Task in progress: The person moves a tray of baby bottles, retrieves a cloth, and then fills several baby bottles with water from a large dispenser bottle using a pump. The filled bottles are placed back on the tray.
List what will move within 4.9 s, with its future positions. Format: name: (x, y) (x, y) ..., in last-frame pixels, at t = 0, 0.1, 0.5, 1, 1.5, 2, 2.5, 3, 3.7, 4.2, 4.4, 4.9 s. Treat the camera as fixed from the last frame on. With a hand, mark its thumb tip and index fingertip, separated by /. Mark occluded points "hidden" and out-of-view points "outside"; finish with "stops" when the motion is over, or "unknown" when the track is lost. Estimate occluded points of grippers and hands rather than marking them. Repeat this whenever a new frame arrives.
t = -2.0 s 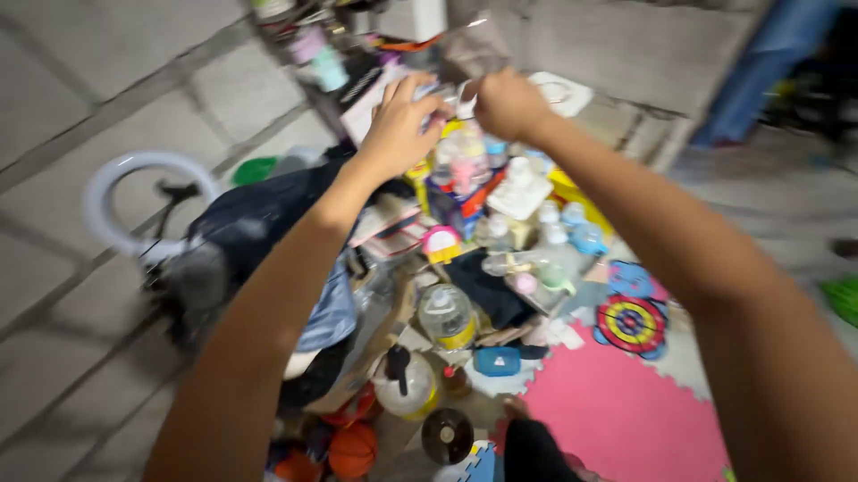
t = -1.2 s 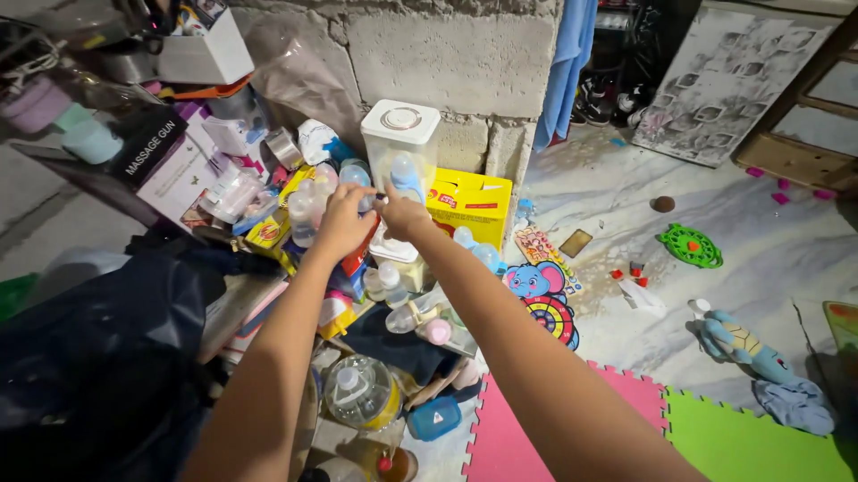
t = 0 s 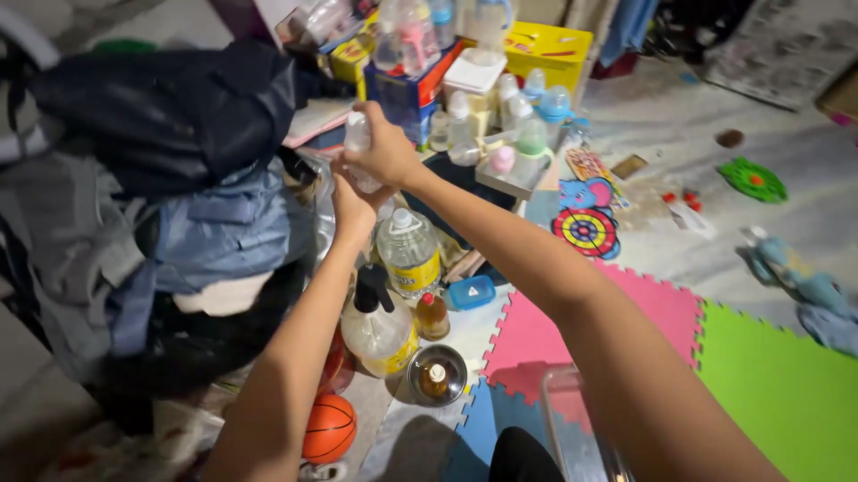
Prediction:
small clear baby bottle: (362, 167) (365, 167) (359, 160) (380, 227) (358, 298) (356, 290) (358, 307) (369, 313) (372, 329) (356, 346) (346, 333) (350, 326)
white bottle collar with clear cap: (357, 131) (361, 127) (351, 121) (358, 170) (350, 266) (357, 254) (361, 284) (370, 293) (383, 304) (416, 246) (426, 248) (432, 272)
clear silicone bottle nipple: hidden hidden hidden hidden hidden hidden hidden hidden hidden (366, 299) (346, 290) (349, 300)
black water pump: (370, 287) (370, 287) (370, 287) (370, 287) (370, 287) (370, 287) (370, 287) (370, 287) (370, 287) (370, 287) (370, 287) (339, 298)
left hand: (395, 179)/(356, 151) (396, 179)/(357, 153) (391, 164)/(334, 145) (397, 222)/(385, 200) (382, 296)/(357, 270) (377, 308)/(362, 264) (376, 327)/(369, 285) (387, 329)/(374, 283) (376, 346)/(377, 297) (351, 348)/(370, 312) (353, 345)/(345, 296) (360, 349)/(343, 302)
right hand: (340, 158)/(356, 105) (343, 151)/(361, 102) (330, 155)/(358, 95) (347, 202)/(345, 161) (343, 303)/(331, 238) (337, 289)/(349, 235) (328, 291)/(345, 250) (353, 309)/(355, 257) (349, 321)/(358, 264) (418, 239)/(425, 205) (421, 221)/(424, 213) (353, 262)/(333, 232)

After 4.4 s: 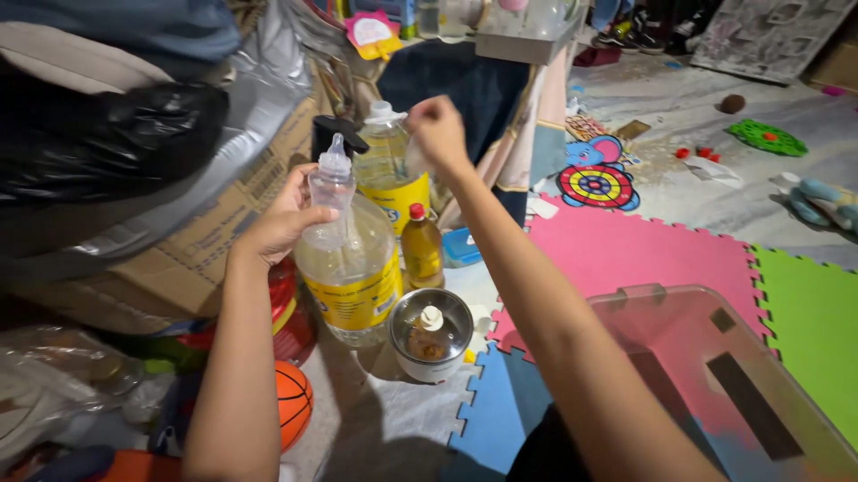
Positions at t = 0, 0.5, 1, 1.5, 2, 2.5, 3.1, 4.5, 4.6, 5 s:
small clear baby bottle: (328, 208) (330, 224) (334, 224) (390, 239) (425, 215) (435, 210) (420, 182) (403, 195) stops
white bottle collar with clear cap: (417, 150) (422, 169) (428, 190) (434, 213) (461, 203) (452, 183) (429, 156) (438, 169) stops
clear silicone bottle nipple: (334, 155) (331, 194) (335, 194) (399, 210) (457, 161) (470, 142) (458, 140) hidden hidden hidden
black water pump: (335, 137) (326, 155) (337, 149) (358, 164) stops
left hand: (335, 217)/(331, 171) (339, 247)/(323, 201) (349, 241)/(334, 197) (391, 256)/(396, 206) (438, 223)/(423, 172) (445, 211)/(434, 167) (423, 176)/(416, 144) (397, 181)/(422, 155) stops
right hand: (415, 113)/(418, 111) (339, 162)/(321, 125) (361, 164)/(356, 115) (397, 195)/(400, 198) (462, 156)/(449, 167) (488, 144)/(474, 147) (461, 131)/(450, 139) (434, 167)/(436, 143) (432, 169)/(439, 145) (444, 163)/(454, 137)

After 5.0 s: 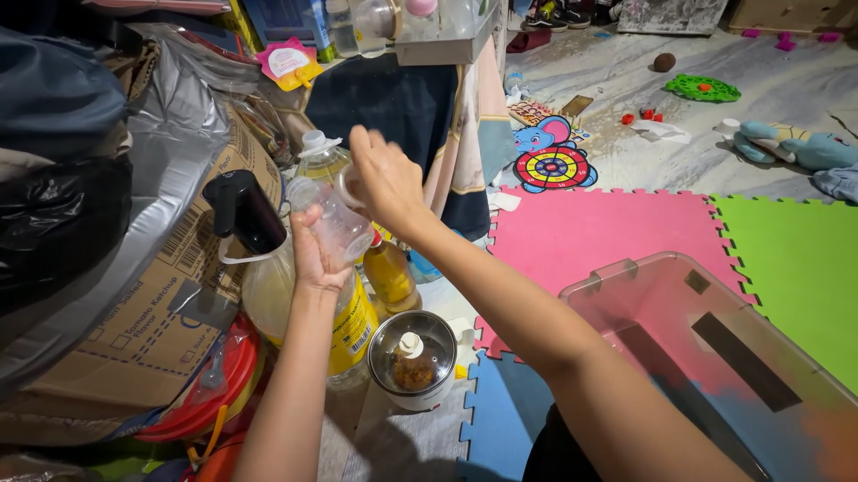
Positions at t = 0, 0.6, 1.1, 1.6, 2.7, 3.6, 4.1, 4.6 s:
small clear baby bottle: (331, 224) (319, 215) (311, 222) (305, 224) (304, 224) (292, 274) (294, 248) (298, 248)
white bottle collar with clear cap: (351, 186) (336, 175) (343, 186) (337, 185) (340, 199) hidden hidden hidden
black water pump: (244, 209) (244, 209) (244, 209) (244, 209) (244, 209) (287, 200) (276, 194) (279, 192)
left hand: (315, 209)/(337, 182) (296, 202)/(320, 180) (292, 211)/(318, 180) (285, 215)/(310, 180) (287, 214)/(324, 179) (313, 276)/(289, 247) (317, 253)/(294, 233) (322, 247)/(297, 230)
right hand: (358, 181)/(357, 153) (350, 189)/(340, 171) (334, 188)/(336, 157) (330, 179)/(318, 176) (337, 201)/(338, 182) (303, 183)/(297, 152) (286, 193)/(278, 171) (285, 195)/(275, 168)

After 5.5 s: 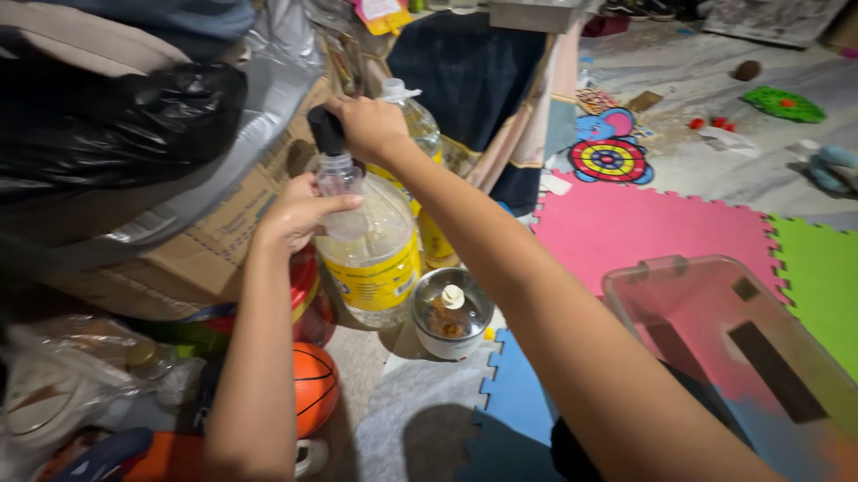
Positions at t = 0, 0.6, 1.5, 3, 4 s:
right hand: (339, 133)/(330, 110) (333, 137)/(325, 112) (331, 141)/(330, 111) (336, 152)/(330, 117) (335, 150)/(329, 119)

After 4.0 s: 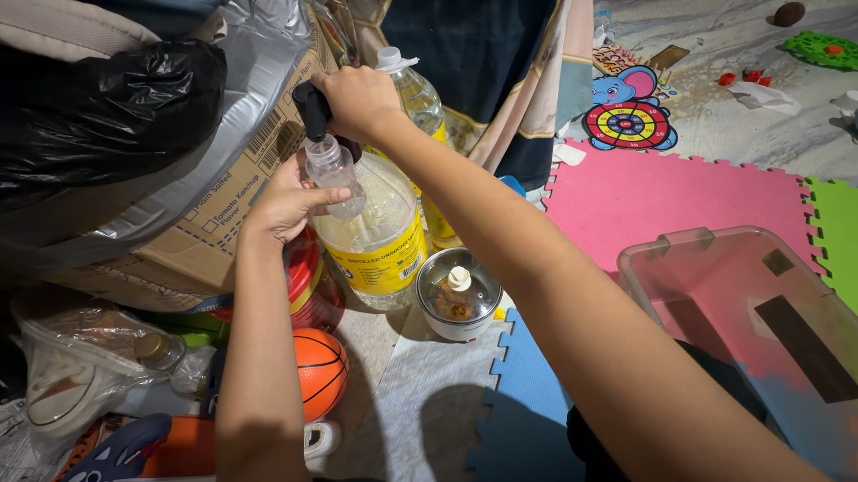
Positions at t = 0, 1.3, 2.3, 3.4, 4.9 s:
small clear baby bottle: (335, 178) (336, 178) (410, 130) (462, 65) outside
white bottle collar with clear cap: hidden hidden (384, 67) (464, 1) outside
black water pump: (316, 111) (318, 109) (365, 115) stops
left hand: (344, 193)/(336, 150) (344, 192)/(336, 151) (425, 137)/(415, 107) (476, 70)/(451, 24) outside
right hand: (330, 123)/(323, 90) (324, 120)/(323, 85) (360, 82)/(369, 44) (451, 0)/outside outside

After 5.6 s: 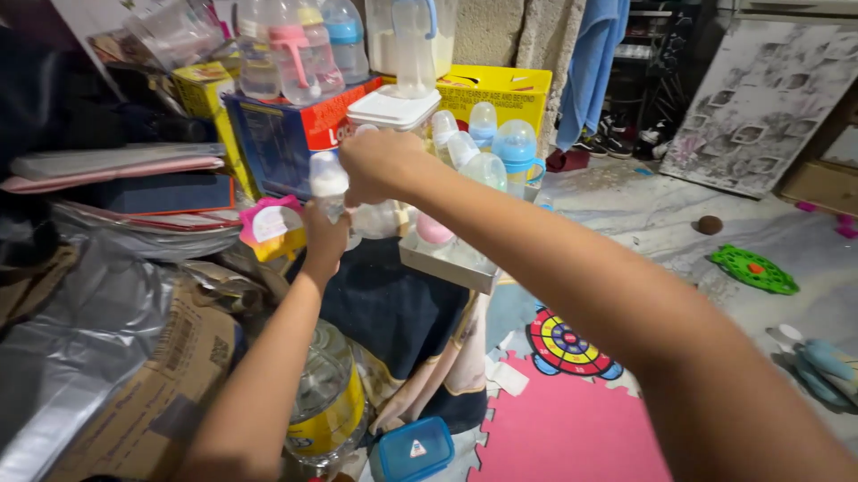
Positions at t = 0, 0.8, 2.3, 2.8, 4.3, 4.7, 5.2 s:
large clear baby bottle: (381, 218) (386, 221) (315, 202) (308, 267) (272, 385) (266, 440) (273, 467)
bottle lid with cream handles and clear cap: hidden (425, 185) (300, 162) (284, 150) (321, 278) (334, 313) (355, 343)
left hand: (353, 211)/(333, 198) (350, 231)/(318, 208) (324, 170)/(290, 138) (321, 253)/(250, 190) (325, 377)/(259, 317) (306, 425)/(255, 316) (295, 471)/(284, 399)
right hand: (354, 203)/(362, 170) (385, 227)/(378, 209) (322, 195)/(296, 114) (259, 171)/(287, 95) (276, 308)/(343, 241) (302, 322)/(361, 257) (308, 336)/(338, 312)

